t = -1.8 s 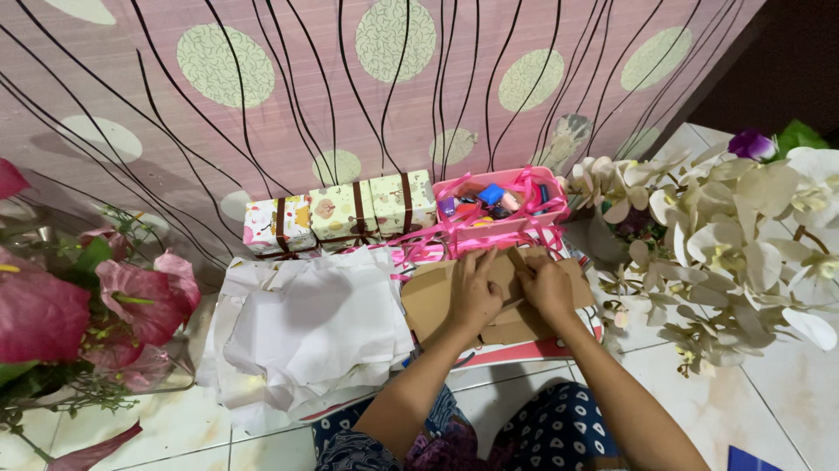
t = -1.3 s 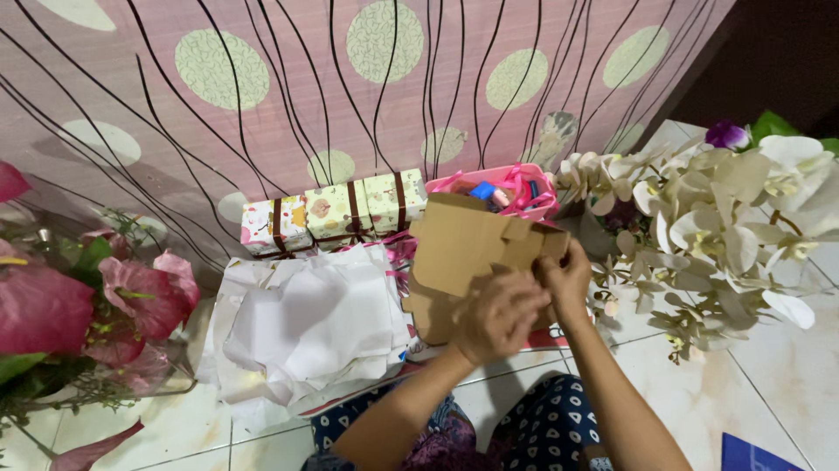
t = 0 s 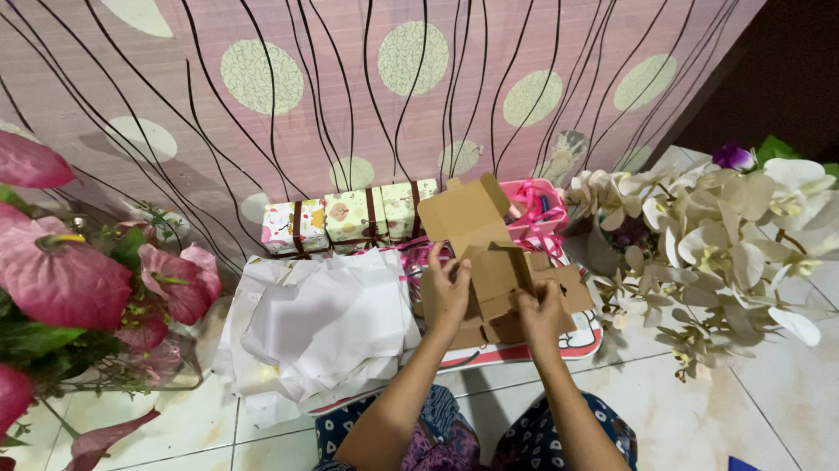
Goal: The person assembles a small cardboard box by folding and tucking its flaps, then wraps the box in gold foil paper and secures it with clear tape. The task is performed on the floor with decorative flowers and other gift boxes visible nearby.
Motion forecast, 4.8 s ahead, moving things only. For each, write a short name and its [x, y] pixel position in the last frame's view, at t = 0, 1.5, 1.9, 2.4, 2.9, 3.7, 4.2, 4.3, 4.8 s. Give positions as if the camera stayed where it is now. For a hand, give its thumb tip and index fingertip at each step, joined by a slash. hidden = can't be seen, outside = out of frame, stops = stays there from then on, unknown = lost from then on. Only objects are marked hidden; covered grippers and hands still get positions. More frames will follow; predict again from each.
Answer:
small brown cardboard box: [485, 262] [481, 274] [481, 274] [485, 285] [485, 284] [489, 286] [490, 282] stops
left hand: [466, 264]/[442, 245] [462, 273]/[465, 275] [463, 272]/[455, 270] [465, 273]/[457, 273] [464, 277]/[455, 273] [464, 275]/[457, 265] stops
right hand: [521, 292]/[530, 291] [505, 275]/[505, 275] [501, 274]/[504, 269] [502, 274]/[505, 273] [501, 272]/[507, 265] [531, 272]/[514, 264] [517, 270]/[511, 258] stops

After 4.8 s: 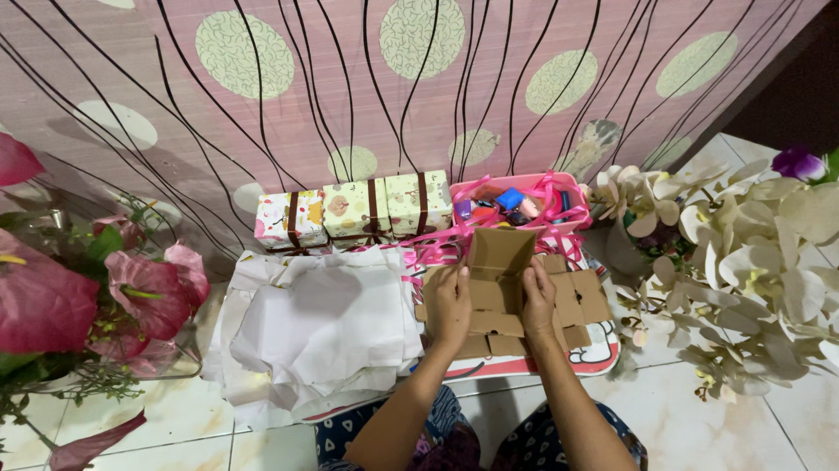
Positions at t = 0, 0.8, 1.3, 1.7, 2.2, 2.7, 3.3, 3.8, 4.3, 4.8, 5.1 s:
small brown cardboard box: [497, 281] [494, 286] [495, 290] [496, 298] [498, 298] [496, 297] [497, 295] stops
left hand: [463, 271]/[464, 260] [462, 270]/[463, 264] [460, 270]/[463, 264] [458, 270]/[463, 265] [461, 268]/[464, 268] [460, 267]/[461, 266] [461, 268]/[468, 263] [481, 277]/[480, 258] [483, 280]/[481, 260] stops
right hand: [528, 268]/[525, 252] [515, 278]/[519, 256] [527, 276]/[517, 261] [523, 282]/[514, 267] [522, 295]/[513, 266] [519, 315]/[542, 282] [502, 328]/[500, 320] [506, 324]/[503, 316] [587, 241]/[585, 237] [549, 230]/[542, 223] [518, 220]/[524, 205]

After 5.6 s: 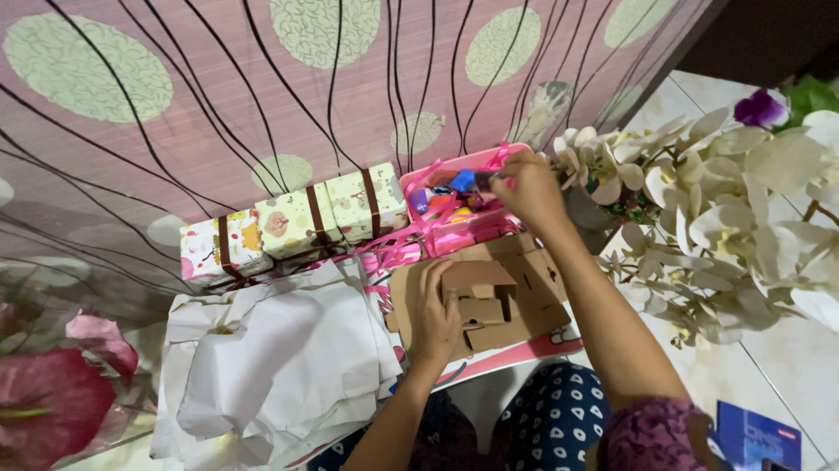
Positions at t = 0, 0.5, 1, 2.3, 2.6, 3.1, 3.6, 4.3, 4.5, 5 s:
small brown cardboard box: [477, 294] [488, 298] [486, 296] [487, 294] [488, 294] [490, 299] stops
small dark trinket: [489, 181] [511, 304] [480, 305] hidden hidden hidden hidden hidden hidden hidden
small pink trinket: hidden hidden hidden hidden [490, 188] [502, 300] hidden hidden hidden hidden
left hand: [452, 288]/[449, 260] [462, 283]/[459, 262] [459, 279]/[456, 263] [463, 277]/[458, 259] [464, 278]/[459, 260] [465, 282]/[460, 266] [464, 282]/[459, 266] [469, 284]/[463, 265] [471, 292]/[463, 266] [472, 309]/[462, 263]
right hand: [496, 185]/[500, 175] [519, 319]/[524, 304] [479, 324]/[481, 312] [476, 195]/[481, 193] [506, 187]/[517, 188] [516, 302]/[516, 299] [524, 298]/[528, 281] [524, 294]/[522, 266] [525, 297]/[520, 267] [520, 300]/[516, 268]

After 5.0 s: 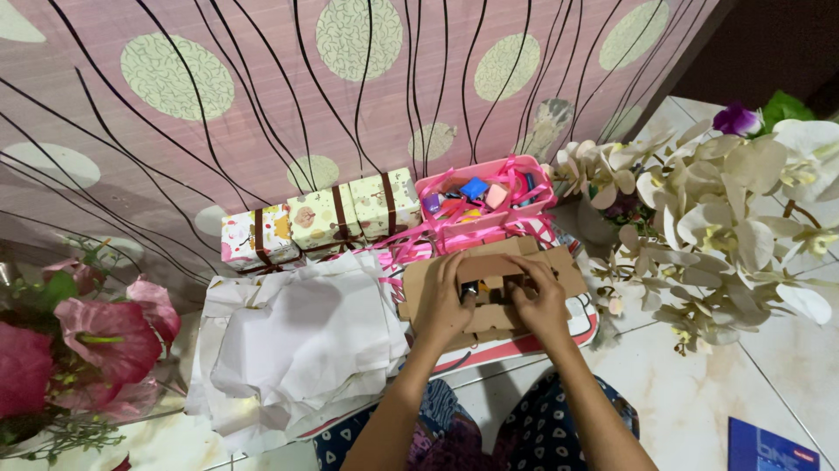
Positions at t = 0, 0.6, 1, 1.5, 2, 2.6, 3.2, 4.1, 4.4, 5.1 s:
left hand: [470, 296]/[461, 252] [462, 291]/[463, 255] [464, 293]/[464, 256] [482, 306]/[466, 256] [479, 309]/[466, 256] [480, 313]/[466, 256] [486, 326]/[457, 251] [485, 324]/[457, 250] [485, 322]/[457, 250] [484, 316]/[456, 250]
right hand: [513, 286]/[509, 255] [489, 325]/[490, 304] [490, 318]/[488, 300] [493, 314]/[495, 310] [532, 296]/[532, 277] [535, 285]/[537, 261] [513, 313]/[510, 269] [498, 307]/[497, 278] [497, 305]/[497, 277] [506, 307]/[491, 293]

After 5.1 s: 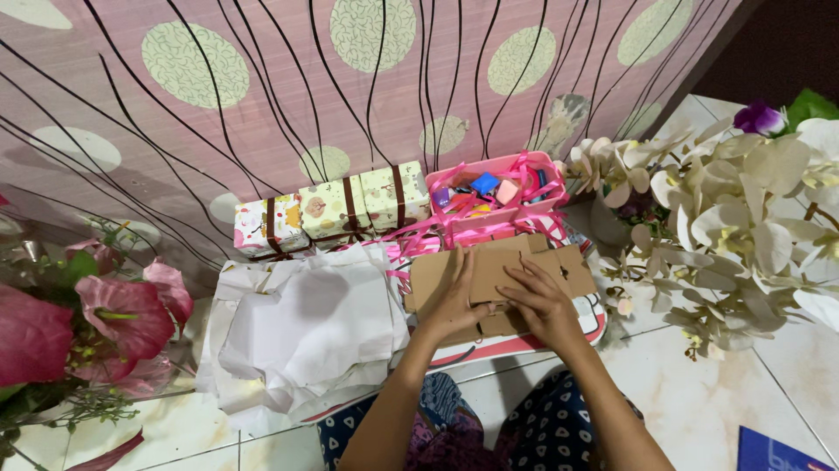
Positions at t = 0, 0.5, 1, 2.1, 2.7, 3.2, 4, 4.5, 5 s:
right hand: [517, 302]/[502, 287] [515, 308]/[504, 293] [516, 303]/[504, 286] [520, 305]/[521, 298] [513, 305]/[515, 301] [518, 304]/[518, 300] [513, 307]/[513, 304] [507, 307]/[510, 304] [527, 319]/[514, 304]

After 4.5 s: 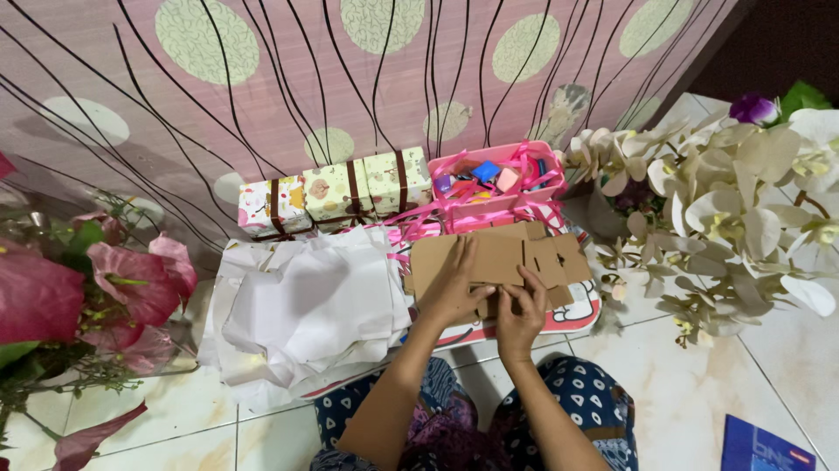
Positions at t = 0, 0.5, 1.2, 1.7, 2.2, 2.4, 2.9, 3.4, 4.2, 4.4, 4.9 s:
small brown cardboard box: [497, 266] [497, 265] [497, 267] [507, 253] [478, 272] [470, 276] [416, 249] [312, 272] [323, 287] stops
white-backed wrapping paper sheet: [309, 294] [309, 294] [309, 294] [309, 294] [309, 294] [309, 294] [309, 294] [338, 308] [362, 280] [380, 272] [383, 271]
left hand: [491, 292]/[471, 234] [494, 286]/[469, 233] [487, 295]/[472, 234] [501, 284]/[484, 232] [464, 261]/[461, 232] [454, 256]/[444, 225] [400, 281]/[378, 236] [265, 269]/[283, 252] [285, 283]/[303, 275] [277, 281]/[287, 269] [284, 286]/[298, 276]
right hand: [502, 290]/[505, 287] [521, 302]/[509, 287] [507, 297]/[519, 261] [521, 288]/[531, 254] [513, 276]/[511, 257] [502, 265]/[500, 242] [435, 268]/[462, 220] [390, 259]/[382, 236] [392, 228]/[386, 220] [407, 226]/[397, 220] [350, 300]/[333, 267]

